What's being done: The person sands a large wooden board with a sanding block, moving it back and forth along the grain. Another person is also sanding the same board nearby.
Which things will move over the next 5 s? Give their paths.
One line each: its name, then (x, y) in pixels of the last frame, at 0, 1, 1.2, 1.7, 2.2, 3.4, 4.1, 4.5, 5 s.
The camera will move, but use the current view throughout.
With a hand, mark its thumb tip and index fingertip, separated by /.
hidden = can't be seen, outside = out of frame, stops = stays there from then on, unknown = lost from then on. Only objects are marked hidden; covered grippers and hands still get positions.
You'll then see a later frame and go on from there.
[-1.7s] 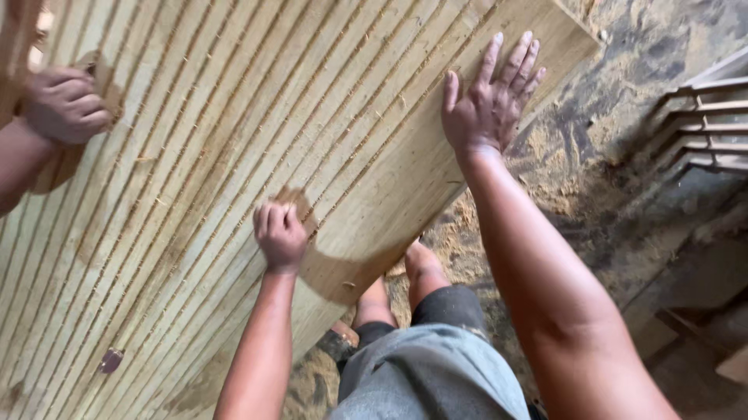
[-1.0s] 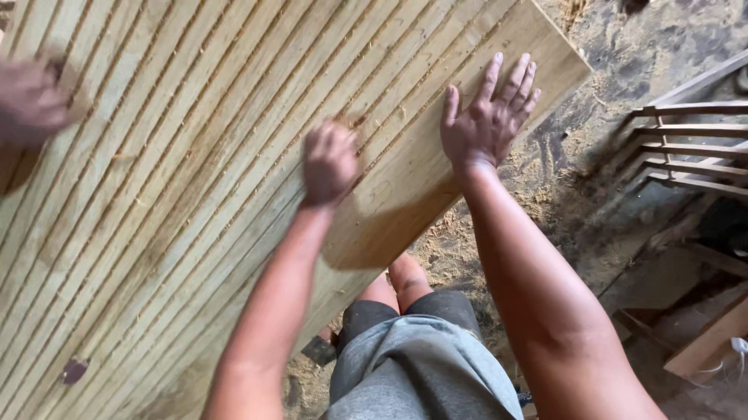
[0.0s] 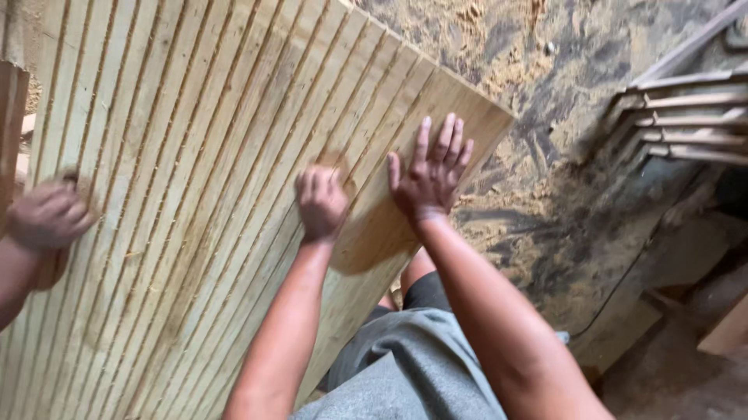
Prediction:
small brown sanding block: (330, 165) (357, 116) (359, 111) (363, 97) (368, 83) (369, 94) (345, 125) (332, 141) (312, 143)
left hand: (334, 170)/(335, 169) (371, 114)/(368, 116) (398, 42)/(397, 42) (392, 56)/(391, 51) (376, 84)/(375, 84) (381, 95)/(382, 97) (395, 54)/(396, 45) (342, 150)/(341, 153) (318, 156)/(313, 160)

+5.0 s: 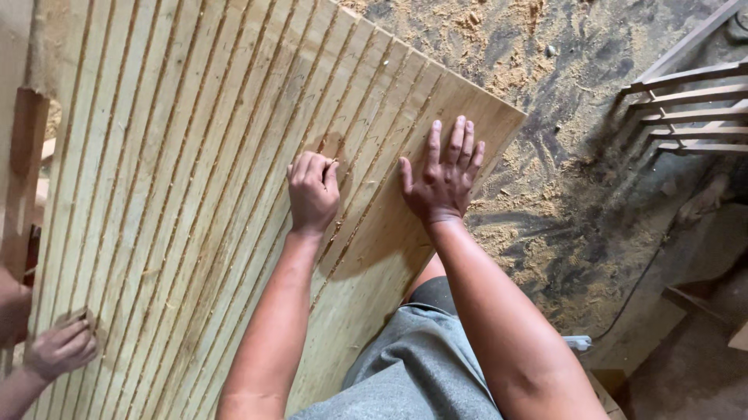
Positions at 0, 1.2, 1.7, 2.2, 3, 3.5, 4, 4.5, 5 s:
small brown sanding block: (326, 152) (360, 87) (355, 93) (360, 72) (367, 58) (367, 55) (366, 53) (366, 51) (378, 34)
left hand: (333, 164)/(328, 168) (373, 94)/(370, 93) (370, 92)/(364, 92) (373, 75)/(370, 77) (380, 66)/(377, 68) (382, 60)/(384, 55) (388, 37)/(395, 27) (382, 65)/(377, 59) (385, 44)/(384, 40)

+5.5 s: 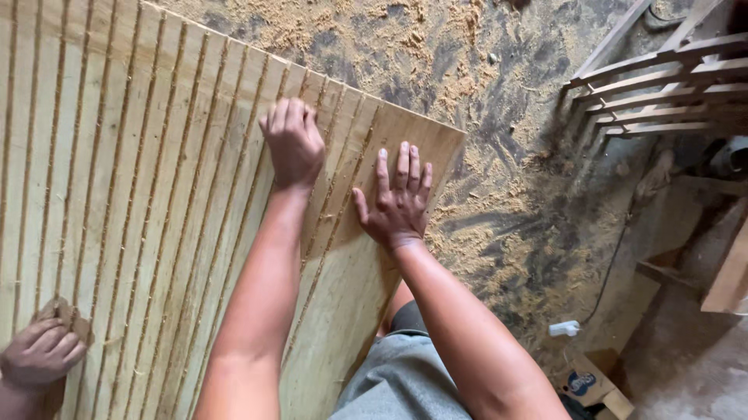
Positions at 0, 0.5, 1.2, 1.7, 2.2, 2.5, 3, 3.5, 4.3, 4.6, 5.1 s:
small brown sanding block: (297, 105) (299, 98) (303, 88) (261, 240) (262, 233) (289, 153) (280, 166) (275, 200) (276, 186) (250, 240) (253, 224)
left hand: (311, 108)/(309, 110) (317, 82)/(315, 78) (314, 101)/(311, 97) (270, 245)/(267, 253) (272, 242)/(273, 242) (299, 174)/(299, 165) (287, 175)/(289, 170) (278, 205)/(277, 210) (284, 200)/(281, 205) (264, 245)/(263, 250) (269, 225)/(263, 228)

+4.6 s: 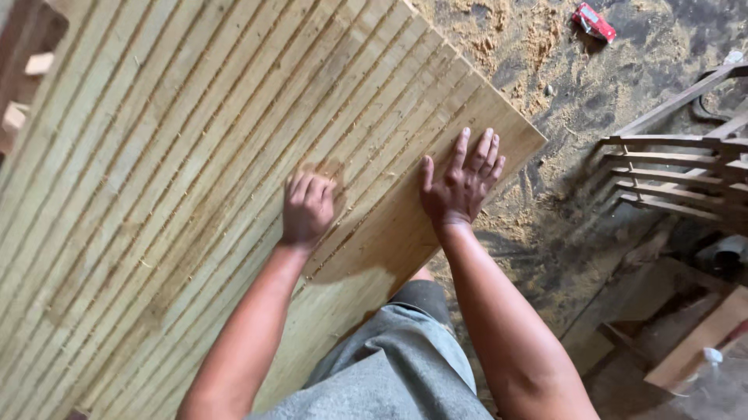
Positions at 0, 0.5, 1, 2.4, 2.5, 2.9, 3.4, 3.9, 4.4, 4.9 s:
small brown sanding block: (320, 174) (333, 159) (191, 287) (284, 239) (280, 242) (333, 179) (310, 202) (306, 209) (292, 232) (278, 249)
left hand: (331, 183)/(328, 188) (347, 166)/(340, 166) (207, 281)/(176, 292) (219, 347)/(209, 372) (222, 347)/(207, 370) (218, 347)/(206, 371) (218, 345)/(209, 370) (219, 348)/(209, 371) (217, 348)/(207, 371) (211, 349)/(202, 373)
right hand: (429, 161)/(470, 133) (424, 162)/(467, 135) (381, 191)/(392, 155) (291, 231)/(280, 233) (285, 241)/(275, 239) (332, 174)/(328, 177) (311, 198)/(309, 206) (310, 205)/(306, 212) (298, 228)/(295, 232) (285, 243)/(283, 245)

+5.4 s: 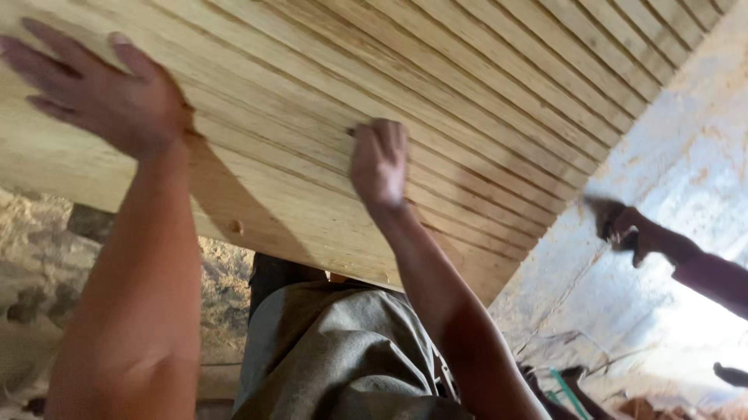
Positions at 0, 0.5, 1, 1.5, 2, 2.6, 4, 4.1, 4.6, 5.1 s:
small brown sanding block: (355, 131) (425, 167) (444, 178) (416, 164) (420, 170) (399, 163) (406, 164) (349, 132) (345, 134) (456, 163)
left hand: (114, 52)/(36, 34) (112, 44)/(40, 36) (115, 54)/(48, 42) (109, 43)/(34, 32) (109, 50)/(30, 39) (107, 45)/(20, 33) (120, 55)/(48, 44) (113, 57)/(41, 42) (106, 52)/(30, 36) (114, 48)/(41, 34)
right hand: (369, 145)/(362, 144) (431, 172)/(427, 169) (449, 183)/(447, 181) (423, 173)/(419, 172) (422, 168)/(418, 169) (403, 164)/(398, 163) (413, 170)/(405, 166) (362, 146)/(354, 139) (353, 139)/(347, 143) (458, 169)/(451, 167)

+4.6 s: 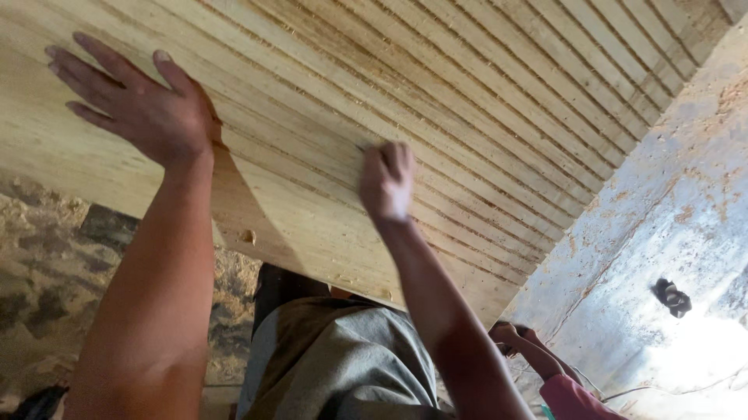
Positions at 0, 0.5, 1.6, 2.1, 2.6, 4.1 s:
small brown sanding block: (366, 148) (468, 183) (480, 193) (440, 165) (457, 184) (491, 200)
left hand: (150, 55)/(82, 35) (160, 52)/(94, 34) (158, 61)/(113, 52) (167, 64)/(172, 59) (176, 71)/(164, 74) (390, 195)/(339, 186)
right hand: (373, 154)/(367, 157) (469, 189)/(463, 187) (480, 193)/(477, 193) (450, 173)/(447, 171) (464, 189)/(460, 187) (491, 208)/(495, 212)

